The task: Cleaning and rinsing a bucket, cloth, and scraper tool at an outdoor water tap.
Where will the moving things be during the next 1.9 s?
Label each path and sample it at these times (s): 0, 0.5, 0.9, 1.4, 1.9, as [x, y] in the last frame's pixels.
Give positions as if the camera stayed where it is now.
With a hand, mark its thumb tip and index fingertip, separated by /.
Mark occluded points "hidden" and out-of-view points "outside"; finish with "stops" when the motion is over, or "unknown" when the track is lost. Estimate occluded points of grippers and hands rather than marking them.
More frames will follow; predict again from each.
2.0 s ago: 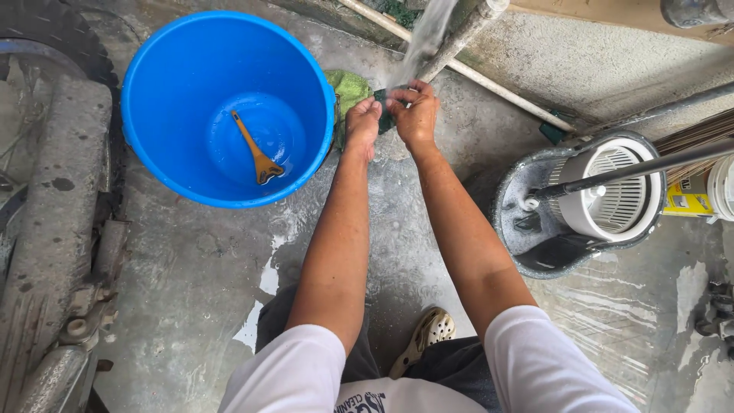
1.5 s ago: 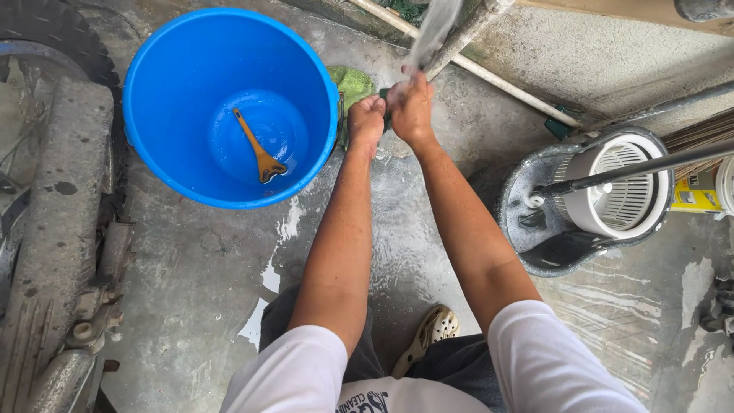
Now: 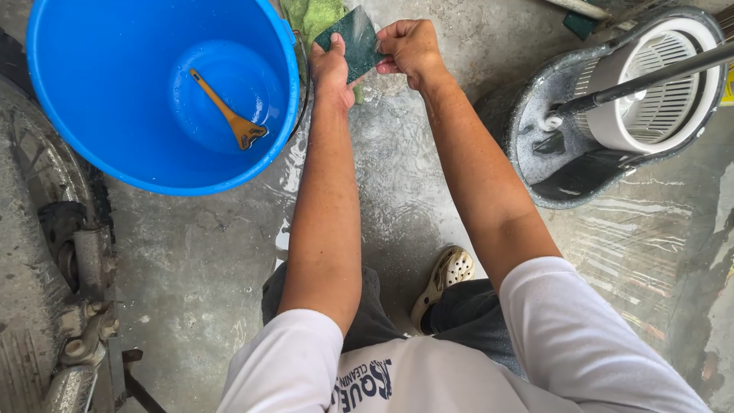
left hand: [335, 35]/[334, 34] [333, 34]/[319, 33] [338, 31]/[328, 29] [332, 35]/[317, 34] [343, 35]/[333, 29]
right hand: [379, 42]/[378, 39] [389, 28]/[384, 39] [402, 17]/[393, 40] [386, 22]/[384, 39] [388, 17]/[389, 31]

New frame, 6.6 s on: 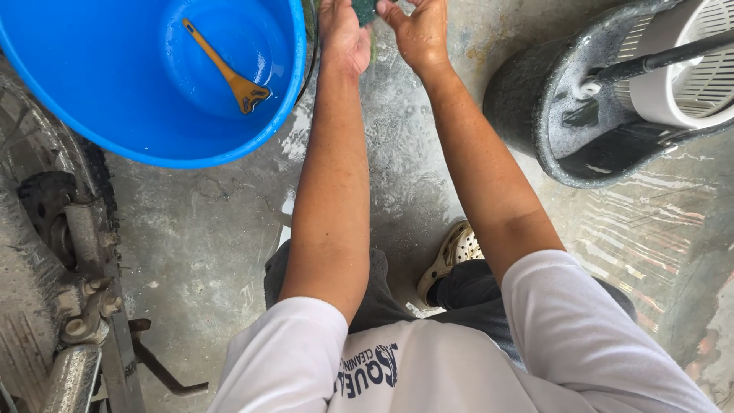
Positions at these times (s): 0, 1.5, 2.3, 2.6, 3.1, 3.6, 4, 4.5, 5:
dark green scouring pad: [365, 9] outside [390, 6] [384, 12] outside outside [381, 3] [379, 11] outside
left hand: outside outside outside outside outside outside outside outside/[364, 5] outside
right hand: [373, 10]/[379, 2] outside outside outside outside outside outside outside outside

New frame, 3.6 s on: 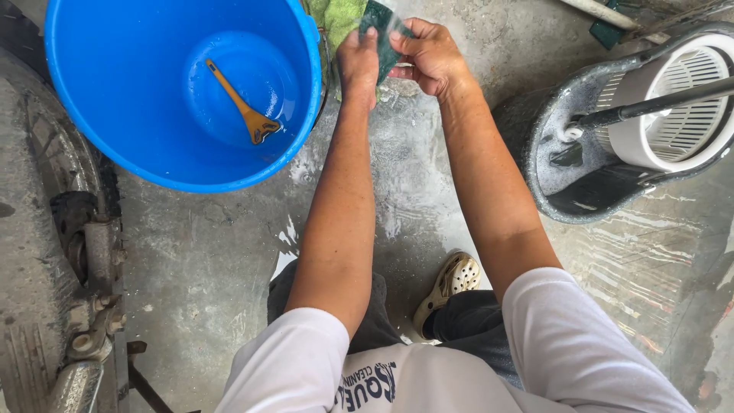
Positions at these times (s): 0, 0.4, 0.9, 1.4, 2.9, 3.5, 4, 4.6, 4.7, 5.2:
dark green scouring pad: [383, 37] [390, 41] [388, 48] [387, 20] [419, 56] hidden hidden [27, 99] stops
light green cloth: [338, 19] [338, 19] [338, 19] [338, 19] [338, 19] [338, 19] [312, 57] [363, 154] [350, 167] [283, 172]
blue plastic bucket: [182, 71] [182, 71] [182, 71] [182, 71] [182, 71] [182, 71] [182, 71] outside outside [45, 29]
left hand: [370, 27]/[378, 30] [348, 15]/[375, 31] [361, 19]/[374, 41] [373, 23]/[369, 13] outside/[380, 5] [361, 7]/[369, 27] outside [350, 18]/[347, 9] [352, 23]/[353, 16] [194, 98]/[194, 72]
right hand: [390, 32]/[386, 31] [404, 20]/[397, 26] [397, 26]/[394, 32] [401, 27]/outside [434, 66]/[451, 50] [353, 104]/[352, 69] [341, 94]/[335, 54] [375, 134]/[376, 135] [364, 144]/[368, 144] [306, 76]/[315, 76]

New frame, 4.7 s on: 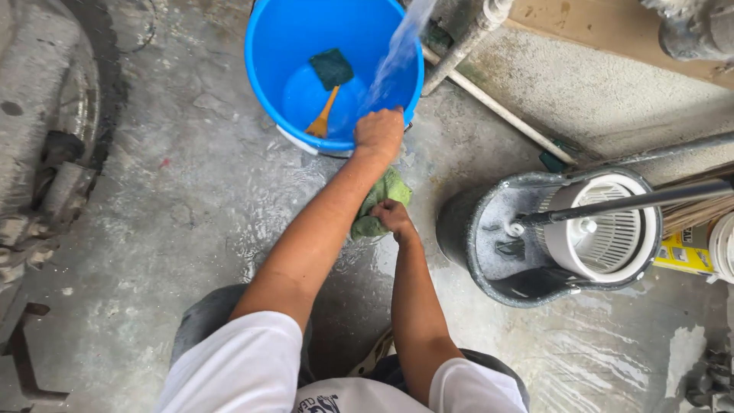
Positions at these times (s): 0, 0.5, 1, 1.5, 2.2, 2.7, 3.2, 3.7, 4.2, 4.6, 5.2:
light green cloth: [383, 201] [339, 168] [320, 124] [330, 111] [293, 130] [313, 134] [303, 124] [308, 139] [299, 138] [300, 149] [288, 128]
blue plastic bucket: [334, 65] [198, 65] [165, 101] stops
left hand: [392, 118]/[393, 114] [265, 135]/[272, 119] [304, 138]/[298, 106] [316, 93]/[314, 91] [287, 119]/[289, 129] [301, 123]/[292, 105] [292, 141]/[283, 128] [322, 92]/[320, 98] [286, 92]/[304, 105] [308, 120]/[306, 118] [262, 104]/[274, 114]
right hand: [373, 211]/[376, 211] [343, 146]/[350, 148] [339, 95]/[339, 99] [333, 102]/[343, 91] [314, 111]/[309, 122] [331, 106]/[333, 100] [297, 122]/[291, 114] [310, 106]/[321, 92] [277, 111]/[283, 113] [285, 102]/[295, 109] [297, 105]/[289, 109]

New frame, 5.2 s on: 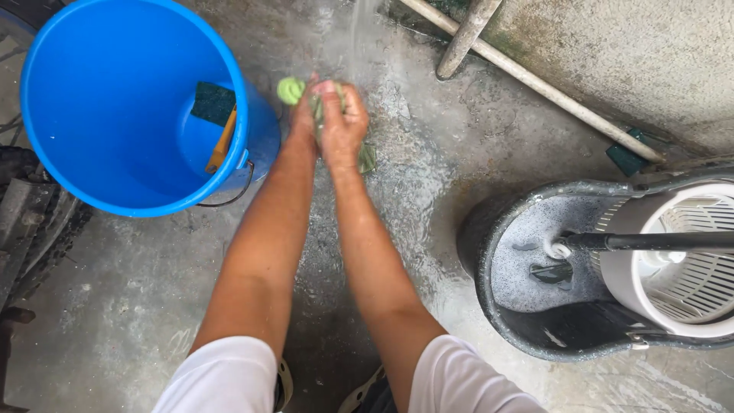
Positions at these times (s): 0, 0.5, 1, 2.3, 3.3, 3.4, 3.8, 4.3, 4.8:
light green cloth: [326, 112] [314, 107] [337, 82] [315, 114] [332, 103] [331, 116] [330, 106] [320, 79] [305, 95]
left hand: [302, 87]/[316, 96] [327, 95]/[328, 107] [298, 20]/[295, 17] [353, 136]/[344, 119] [290, 54]/[324, 66] [307, 78]/[326, 89] [274, 59]/[335, 79] [241, 24]/[311, 35] [251, 58]/[302, 63]
right hand: [325, 88]/[317, 92] [332, 94]/[332, 108] [331, 118]/[343, 109] [340, 92]/[332, 84] [321, 102]/[327, 89] [313, 100]/[318, 98] [354, 69]/[374, 65] [347, 105]/[352, 96] [324, 92]/[328, 104]

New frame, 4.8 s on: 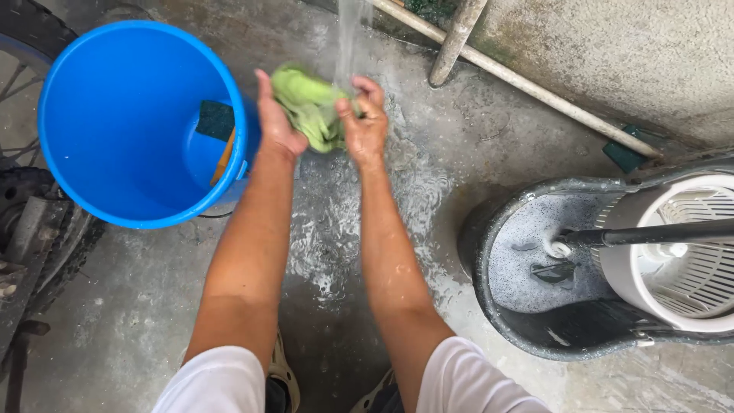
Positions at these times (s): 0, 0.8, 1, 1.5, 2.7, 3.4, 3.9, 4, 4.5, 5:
light green cloth: [312, 106] [348, 126] [354, 131] [404, 160] [383, 168] [372, 159] [379, 161] [360, 153] [326, 123] [363, 150]
left hand: [261, 73]/[309, 76] [324, 77]/[335, 90] [316, 85]/[333, 101] [325, 61]/[349, 85] [341, 106]/[351, 123] [318, 92]/[331, 111] [345, 97]/[356, 115] [345, 99]/[356, 118] [303, 78]/[330, 97] [328, 109]/[333, 110]
right hand: [329, 102]/[334, 113] [374, 85]/[375, 109] [383, 84]/[381, 107] [455, 119]/[447, 133] [353, 93]/[354, 120] [314, 96]/[322, 124] [337, 85]/[339, 115] [357, 78]/[359, 105] [317, 117]/[326, 109] [339, 110]/[340, 131]

